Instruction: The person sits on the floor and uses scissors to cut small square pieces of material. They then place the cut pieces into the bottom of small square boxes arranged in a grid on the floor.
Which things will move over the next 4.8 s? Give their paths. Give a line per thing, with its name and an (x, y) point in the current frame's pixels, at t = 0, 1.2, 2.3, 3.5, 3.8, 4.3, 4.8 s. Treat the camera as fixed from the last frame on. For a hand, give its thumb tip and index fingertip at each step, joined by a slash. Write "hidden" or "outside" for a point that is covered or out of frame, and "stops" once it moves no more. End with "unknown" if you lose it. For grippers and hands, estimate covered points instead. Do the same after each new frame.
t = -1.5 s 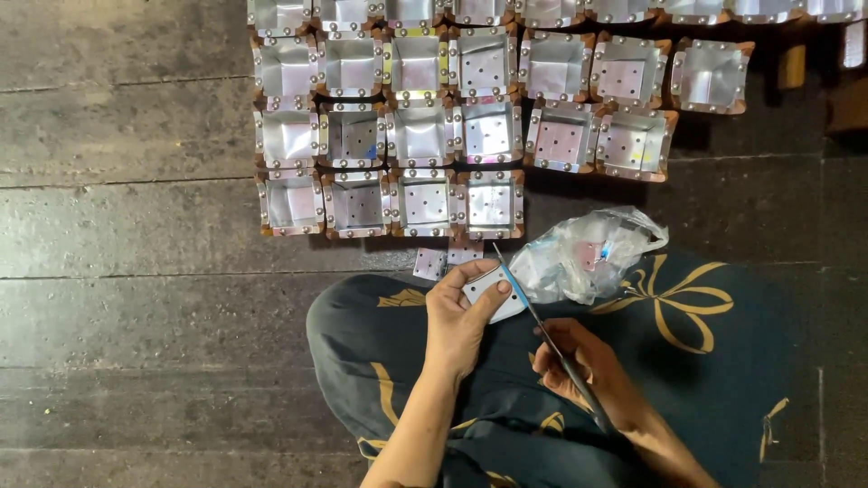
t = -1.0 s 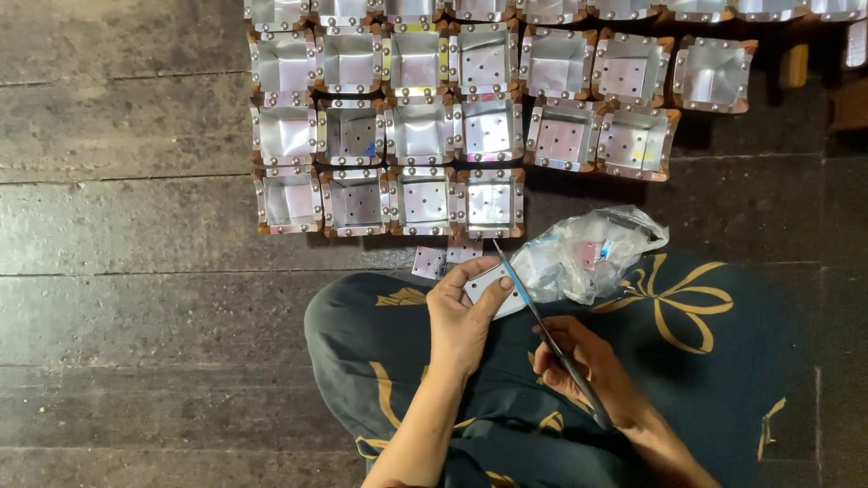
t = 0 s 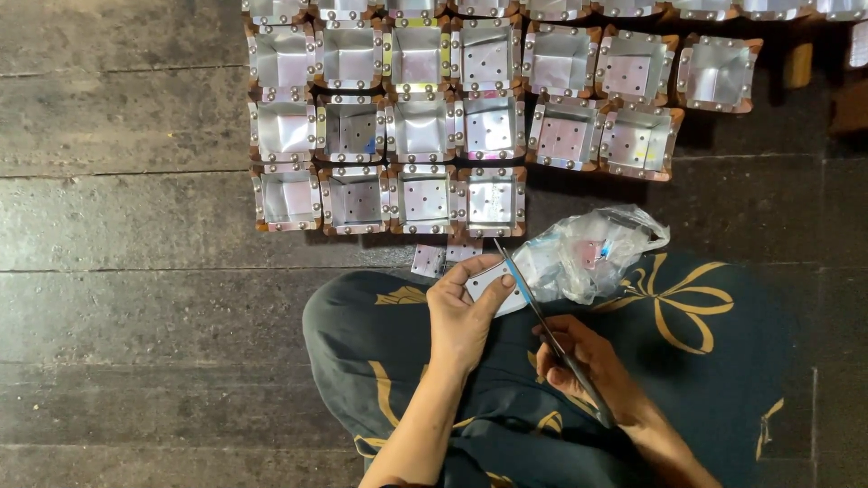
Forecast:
large scissors with dark handles: (549, 335) (546, 334) (544, 332) (549, 347) (559, 344) stops
small perforated square metal plate: (498, 290) (497, 289) (501, 299) (512, 327) (506, 341) (507, 357) (504, 358)
left hand: (509, 278)/(501, 262) (509, 275)/(501, 261) (514, 286)/(507, 273) (518, 303)/(518, 304) (520, 321)/(520, 318) (526, 347)/(527, 335) (527, 350)/(522, 336)
right hand: (540, 370)/(533, 338) (534, 369)/(537, 341) (530, 367)/(535, 343) (533, 380)/(540, 364) (557, 395)/(563, 338) (561, 404)/(570, 338) (556, 397)/(571, 346)

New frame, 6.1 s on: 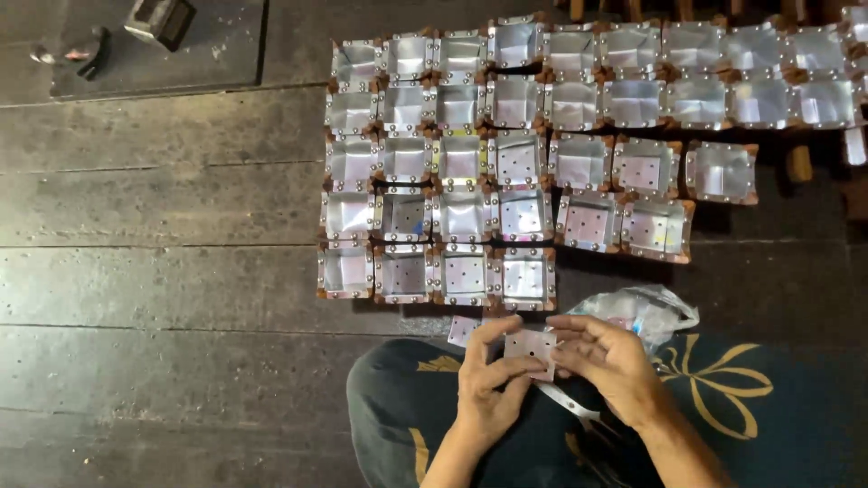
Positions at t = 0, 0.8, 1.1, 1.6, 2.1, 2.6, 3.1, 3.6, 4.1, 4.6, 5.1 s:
small perforated square metal plate: (530, 354) (461, 208) (457, 208) (463, 233) (468, 236) (471, 198) (461, 212) (466, 213) (464, 213) (458, 215) (454, 214)
left hand: (534, 367)/(539, 361) (383, 234)/(375, 232) (390, 231)/(380, 227) (462, 238)/(459, 228) (463, 238)/(463, 230) (416, 235)/(388, 209) (403, 232)/(386, 219) stops
right hand: (554, 358)/(549, 329) (481, 204)/(479, 191) (478, 203)/(472, 190) (482, 240)/(468, 228) (481, 238)/(471, 232) (488, 201)/(482, 192) (477, 205)/(477, 202) (482, 207)/(485, 202) (481, 203)/(475, 202) (465, 209)/(472, 204) (456, 210)/(474, 205)

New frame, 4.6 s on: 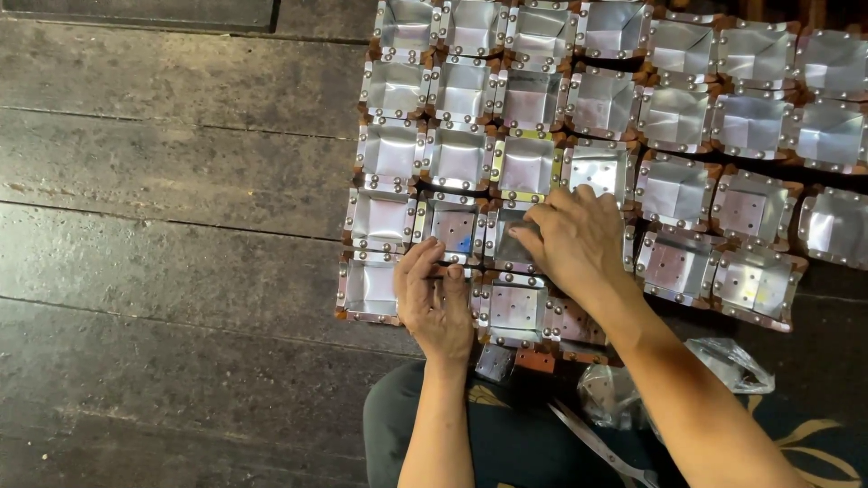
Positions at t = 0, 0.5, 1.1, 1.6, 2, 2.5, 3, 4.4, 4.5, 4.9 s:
large scissors with dark handles: (616, 461) (616, 461) (616, 461) (616, 461) (616, 461) (616, 461) (616, 461) (622, 474) (625, 477) outside
left hand: (455, 265)/(441, 246) (454, 263)/(442, 245) (484, 262)/(479, 252) (507, 265)/(498, 249) (510, 266)/(500, 250) (512, 266)/(501, 250) (520, 266)/(505, 247) (520, 267)/(520, 248) stops
right hand: (523, 233)/(530, 226) (514, 234)/(535, 228) (517, 237)/(518, 222) (524, 226)/(522, 220) (521, 231)/(520, 224) (526, 219)/(519, 222) (528, 229)/(525, 236) outside/(618, 470) outside/(626, 467) outside

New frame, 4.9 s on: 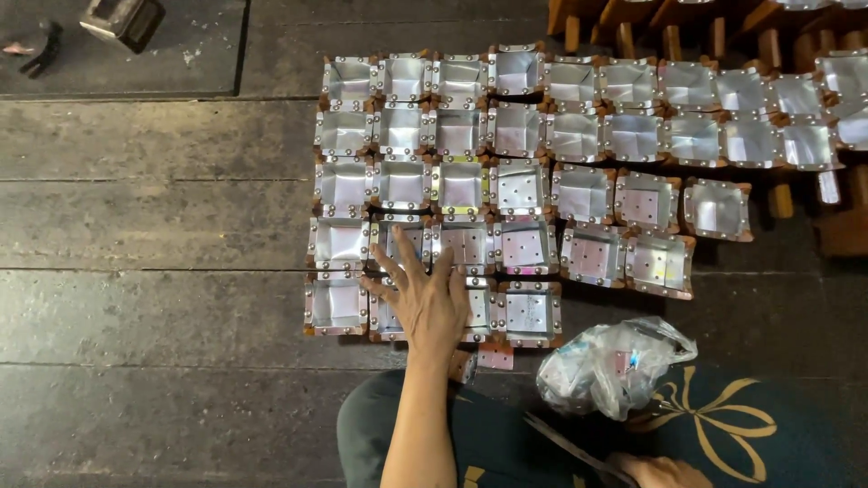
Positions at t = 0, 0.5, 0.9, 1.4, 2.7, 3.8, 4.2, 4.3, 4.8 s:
large scissors with dark handles: (597, 464) (587, 299) (514, 261) (512, 260) (498, 252) (573, 450) (565, 442) (562, 440) (549, 429)
small perforated square metal plate: (462, 247) (462, 247) (462, 247) (462, 247) (458, 248) (357, 268) (322, 274) (292, 292) (442, 295)
left hand: (456, 268)/(454, 250) (396, 271)/(391, 263) (405, 266)/(400, 255) (414, 264)/(411, 256) (426, 264)/(421, 256) (439, 261)/(438, 261) (326, 296)/(317, 299) (295, 315)/(288, 321) (428, 315)/(421, 321)
right hand: outside/(603, 468) (617, 353)/(613, 294) (541, 306)/(536, 247) (542, 305)/(535, 245) (558, 272)/(521, 233) (588, 483)/(595, 437) unknown

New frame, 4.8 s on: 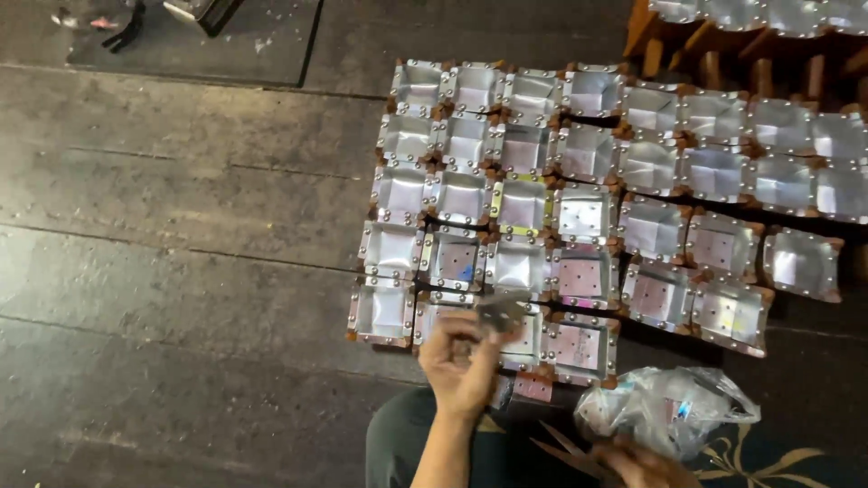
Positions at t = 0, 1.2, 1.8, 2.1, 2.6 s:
large scissors with dark handles: (591, 465) (634, 458) stops
small perforated square metal plate: (502, 313) (620, 376) (678, 216) (643, 229) (645, 226)
left hand: (489, 333)/(481, 338) (618, 371)/(620, 377) (566, 328)/(565, 310) (557, 325)/(557, 311) (560, 323)/(560, 311)
right hand: (596, 471)/(593, 425) (628, 380)/(628, 370) (693, 220)/(693, 200) (655, 225)/(654, 214) (669, 221)/(674, 206)

